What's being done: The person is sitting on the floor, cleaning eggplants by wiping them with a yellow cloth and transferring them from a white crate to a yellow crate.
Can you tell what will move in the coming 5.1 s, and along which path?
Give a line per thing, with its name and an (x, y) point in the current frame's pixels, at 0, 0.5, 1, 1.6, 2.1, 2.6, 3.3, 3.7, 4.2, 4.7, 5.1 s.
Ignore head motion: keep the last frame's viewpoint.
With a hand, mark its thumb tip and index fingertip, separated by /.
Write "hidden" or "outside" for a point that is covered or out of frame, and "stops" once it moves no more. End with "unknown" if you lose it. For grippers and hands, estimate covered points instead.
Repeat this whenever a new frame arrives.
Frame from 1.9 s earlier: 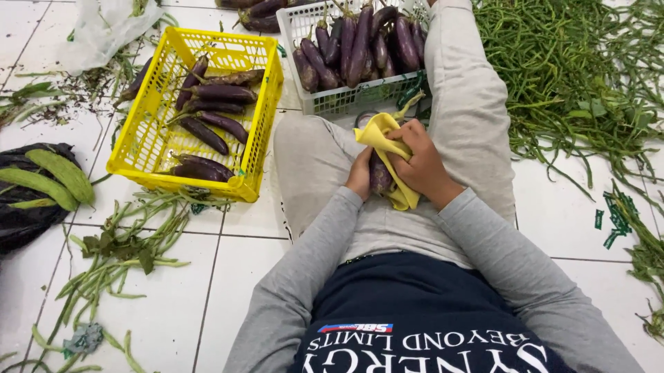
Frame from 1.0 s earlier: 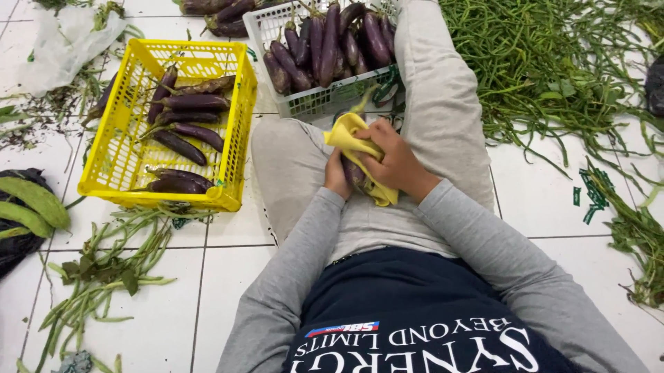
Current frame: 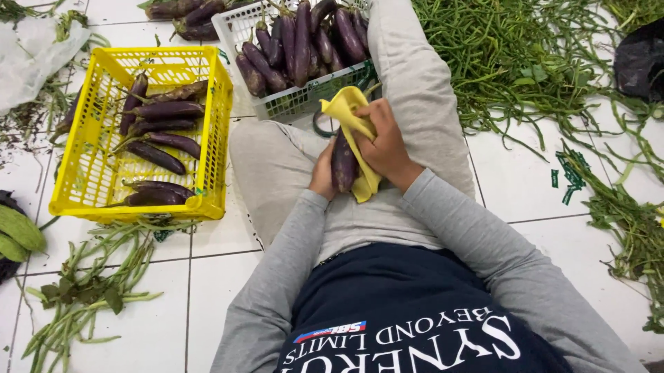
yellow cloth: (353, 133) (348, 131) (344, 136) (345, 137) (338, 144) (320, 172) (322, 144) (325, 150) (380, 109) (362, 115) (324, 172)
dark purple scarred eggplant: (344, 159) (341, 159) (338, 158) (339, 158) (340, 162) (320, 139) (338, 168) (340, 169) (341, 140) (346, 141) (340, 118)
left hand: (327, 145)/(336, 141) (332, 139)/(345, 138) (326, 138)/(338, 139) (325, 141)/(338, 135) (333, 138)/(349, 143) (324, 135)/(339, 141) (323, 136)/(338, 136) (316, 135)/(331, 130) (321, 133)/(338, 128) (318, 134)/(338, 125) (318, 131)/(332, 123)
right hand: (354, 127)/(355, 115) (349, 122)/(350, 116) (345, 132)/(345, 124) (344, 133)/(346, 125) (342, 137)/(341, 133) (325, 171)/(321, 154) (332, 158)/(325, 114) (328, 166)/(326, 126) (383, 109)/(398, 84) (369, 117)/(377, 88) (325, 194)/(304, 174)

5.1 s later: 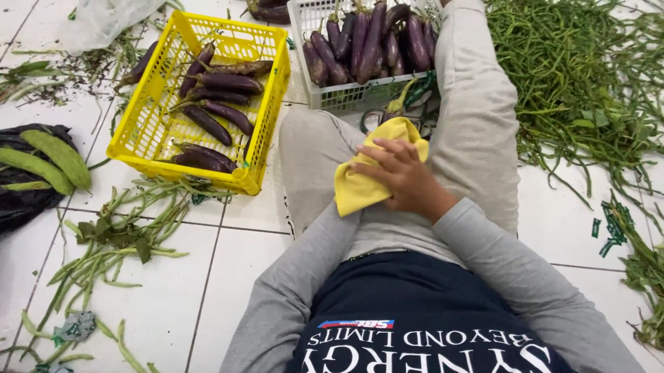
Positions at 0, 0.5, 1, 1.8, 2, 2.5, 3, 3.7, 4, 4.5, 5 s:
yellow cloth: (371, 168) (428, 117) (425, 110) (371, 155) (386, 140) (372, 144) (358, 144) (393, 157) (403, 121) (416, 107) (426, 115)
dark purple scarred eggplant: (390, 119) (385, 147) (389, 152) (381, 192) (388, 183) (387, 185) (374, 167) (350, 134) (385, 125) (337, 99) (325, 67)
left hand: (368, 127)/(380, 123) (361, 135)/(380, 133) (367, 137)/(385, 139) (382, 136)/(395, 137) (382, 142)/(395, 144) (383, 138)/(392, 138) (375, 142)/(380, 135) (371, 142)/(337, 126) (381, 158)/(372, 121) (353, 116)/(326, 95) (340, 84)/(318, 62)
right hand: (368, 190)/(351, 166) (430, 127)/(437, 113) (440, 118)/(446, 107) (377, 179)/(384, 164) (397, 149)/(399, 144) (386, 159)/(387, 150) (370, 167)/(367, 133) (395, 137)/(398, 156) (388, 144)/(389, 144) (429, 114)/(428, 107) (436, 124)/(434, 119)

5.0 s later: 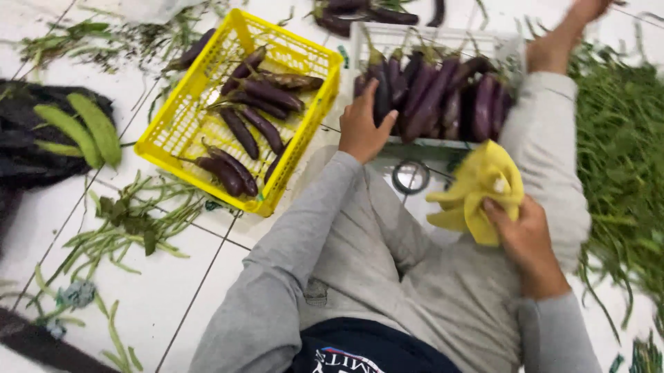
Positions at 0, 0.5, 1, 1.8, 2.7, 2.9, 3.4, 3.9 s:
yellow cloth: (480, 191) (463, 196) (454, 193) (454, 195) (492, 166) (495, 212) (484, 237) (514, 255)
slender purple eggplant: (264, 127) (264, 127) (264, 127) (248, 102) (425, 179) (467, 210) (469, 249) (446, 257)
left hand: (392, 115)/(374, 81) (259, 107)/(240, 103) (258, 130)/(226, 106) (264, 111)/(258, 123) (452, 220)/(448, 175) (465, 233)/(469, 195) (450, 267)/(462, 237) (426, 232)/(445, 207)
right hand: (488, 208)/(489, 200) (472, 219)/(468, 212) (461, 215)/(459, 207) (462, 214)/(461, 204) (511, 194)/(506, 173) (480, 245)/(476, 225) (477, 246)/(468, 253) (526, 281)/(517, 258)

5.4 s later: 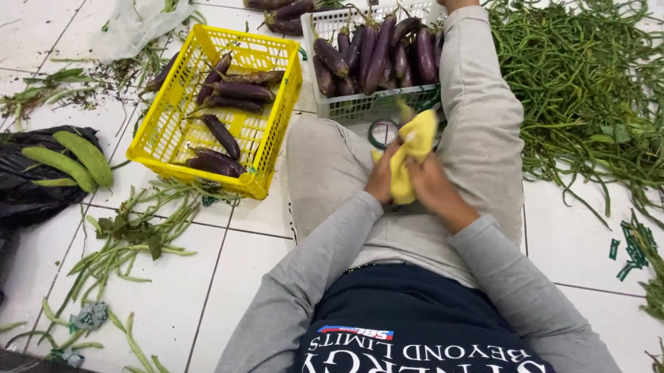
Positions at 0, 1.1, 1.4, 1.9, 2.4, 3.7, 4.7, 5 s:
yellow cloth: (411, 150) (396, 138) (402, 147) (387, 151) (431, 146) (414, 156) (458, 140) (442, 138)
slender purple eggplant: (405, 130) hidden hidden hidden hidden (385, 125) (374, 156) (377, 155)
left hand: (395, 144)/(407, 136) (408, 162)/(417, 157) (402, 160)/(405, 156) (406, 164)/(419, 164) (400, 159)/(414, 160) (395, 144)/(393, 128) (351, 123)/(378, 119) (353, 121)/(379, 117)
right hand: (410, 156)/(400, 147) (393, 177)/(382, 150) (405, 165)/(415, 126) (386, 174)/(389, 131) (418, 138)/(433, 131) (427, 133)/(410, 155) (511, 131)/(489, 117) (478, 151)/(469, 126)

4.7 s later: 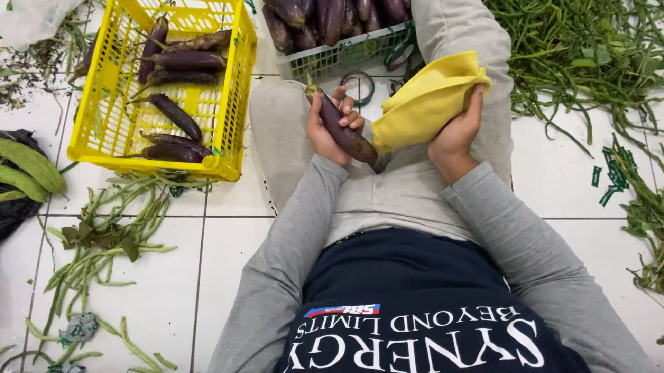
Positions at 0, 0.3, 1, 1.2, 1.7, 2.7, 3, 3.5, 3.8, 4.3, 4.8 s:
yellow cloth: (431, 100) (413, 101) (398, 90) (378, 100) (397, 136) (367, 133) (398, 109) (363, 140) (386, 118) (403, 119) (407, 121)
slender purple eggplant: (342, 128) (345, 128) (384, 137) (362, 101) (379, 105) (342, 111) (380, 139) (336, 107) (362, 109) (367, 125) (361, 123)
left hand: (312, 95)/(341, 86) (313, 93)/(342, 84) (382, 119)/(376, 95) (347, 90)/(354, 73) (378, 101)/(376, 82) (330, 99)/(343, 102) (374, 106)/(381, 103) (330, 103)/(344, 98) (357, 105)/(359, 98) (361, 107)/(372, 105) (357, 103)/(358, 105)
right hand: (486, 84)/(461, 70) (453, 110)/(440, 83) (395, 105)/(380, 120) (378, 125)/(369, 122) (403, 103)/(394, 123) (369, 148)/(365, 144) (389, 117)/(384, 107) (370, 156)/(366, 163) (372, 144)/(378, 128) (394, 113)/(403, 106) (397, 117)/(406, 104)

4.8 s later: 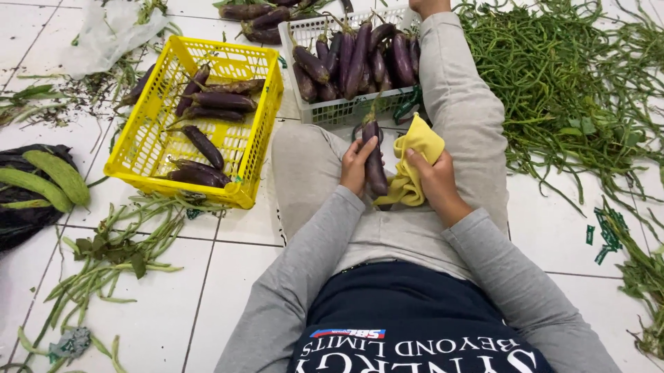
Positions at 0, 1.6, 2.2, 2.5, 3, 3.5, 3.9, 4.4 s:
yellow cloth: (416, 157) (349, 180) (367, 143) (342, 169) (400, 139) (366, 144) (389, 127) (386, 133)
slender purple eggplant: (373, 157) (371, 142) (372, 171) (379, 150) (372, 157) (379, 178) (375, 173) (370, 164)
left hand: (372, 139)/(371, 142) (334, 132)/(368, 136) (332, 124)/(366, 122) (334, 123)/(365, 118) (343, 138)/(363, 133) (369, 142)/(376, 139) (371, 145)/(384, 148) (359, 135)/(374, 146)
right hand: (407, 152)/(415, 143) (360, 214)/(353, 185) (363, 159)/(361, 134) (346, 207)/(336, 193) (413, 130)/(408, 133) (373, 171)/(358, 158) (390, 149)/(386, 118) (391, 144)/(385, 138)

